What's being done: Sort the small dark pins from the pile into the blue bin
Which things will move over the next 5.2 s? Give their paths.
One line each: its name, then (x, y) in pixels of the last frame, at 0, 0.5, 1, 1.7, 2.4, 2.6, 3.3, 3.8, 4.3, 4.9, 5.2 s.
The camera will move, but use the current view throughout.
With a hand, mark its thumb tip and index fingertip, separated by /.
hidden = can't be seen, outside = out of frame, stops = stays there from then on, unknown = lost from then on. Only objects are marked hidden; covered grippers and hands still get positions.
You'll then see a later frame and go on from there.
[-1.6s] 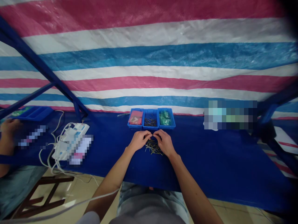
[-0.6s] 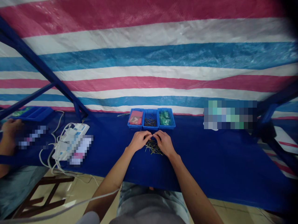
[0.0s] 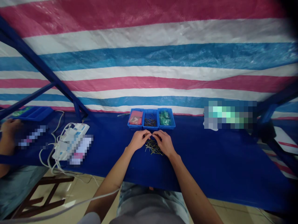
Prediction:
small dark pin: hidden hidden hidden hidden hidden hidden hidden (159, 143) (151, 131) stops
right hand: (154, 134)/(152, 136) (155, 135)/(153, 138) (154, 135)/(152, 137) (156, 135)/(155, 137) (159, 133)/(158, 135) (160, 131)/(159, 131) (161, 137)/(159, 138) (161, 141)/(158, 143) (154, 131)/(152, 132) (153, 134)/(151, 134) (153, 134)/(150, 134)

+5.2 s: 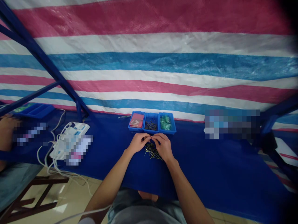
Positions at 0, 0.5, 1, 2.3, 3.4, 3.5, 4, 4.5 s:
right hand: (154, 138)/(150, 138) (154, 138)/(151, 138) (153, 138)/(151, 139) (153, 137)/(152, 140) (154, 137)/(152, 139) (154, 137)/(153, 140) (154, 136)/(154, 141) (155, 136)/(156, 143)

